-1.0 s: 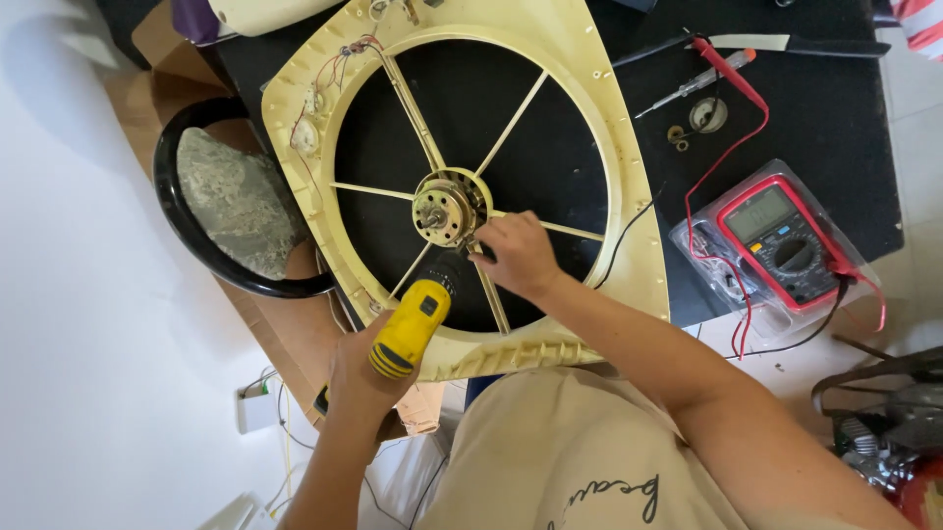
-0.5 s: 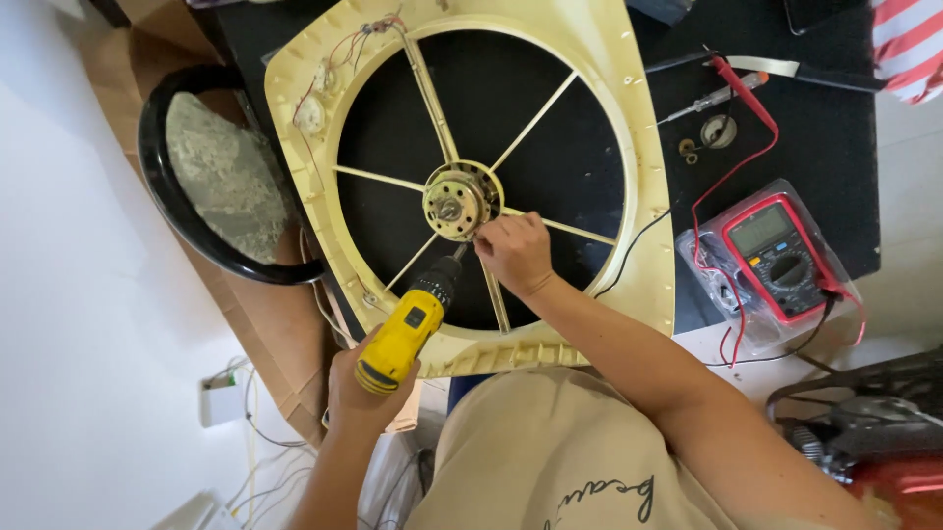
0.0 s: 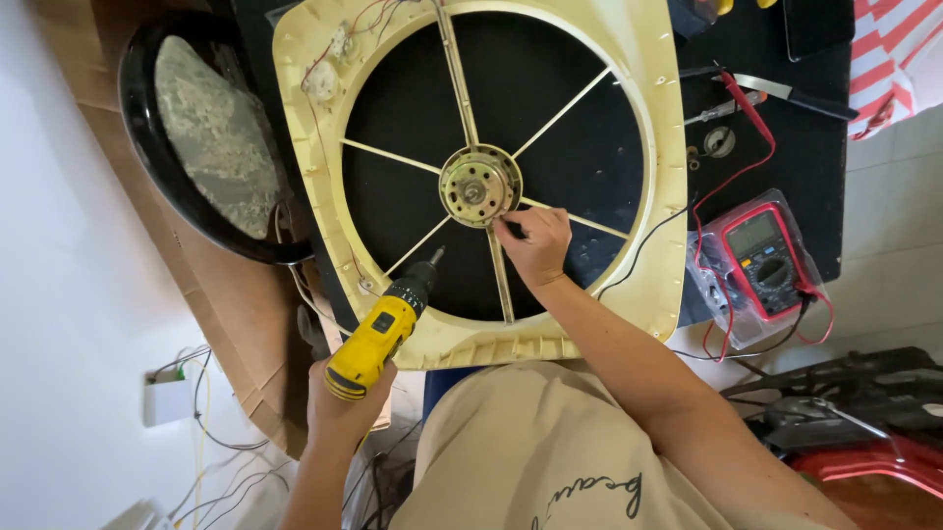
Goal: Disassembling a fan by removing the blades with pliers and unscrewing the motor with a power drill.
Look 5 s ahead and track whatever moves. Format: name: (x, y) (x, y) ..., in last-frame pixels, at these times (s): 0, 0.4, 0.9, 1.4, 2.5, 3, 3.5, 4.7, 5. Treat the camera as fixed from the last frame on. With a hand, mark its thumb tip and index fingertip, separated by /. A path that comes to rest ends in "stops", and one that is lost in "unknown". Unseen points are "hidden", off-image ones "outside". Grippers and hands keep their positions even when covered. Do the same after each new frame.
yellow and black cordless drill: (373, 342) (361, 350) (372, 314) (374, 271) (392, 217) (395, 214) (356, 209) (403, 233) (404, 226)
left hand: (398, 366)/(369, 349) (376, 370)/(356, 353) (373, 347)/(369, 308) (366, 301)/(371, 286) (387, 254)/(384, 238) (383, 244)/(381, 227) (354, 245)/(361, 231) (389, 264)/(388, 249) (389, 255)/(389, 235)
right hand: (497, 216)/(504, 223) (532, 232)/(533, 234) (522, 186)/(513, 182) (478, 228)/(509, 165) (475, 228)/(506, 162) (478, 226)/(503, 170) (461, 233)/(500, 167) (480, 231)/(501, 198) (480, 231)/(502, 183)

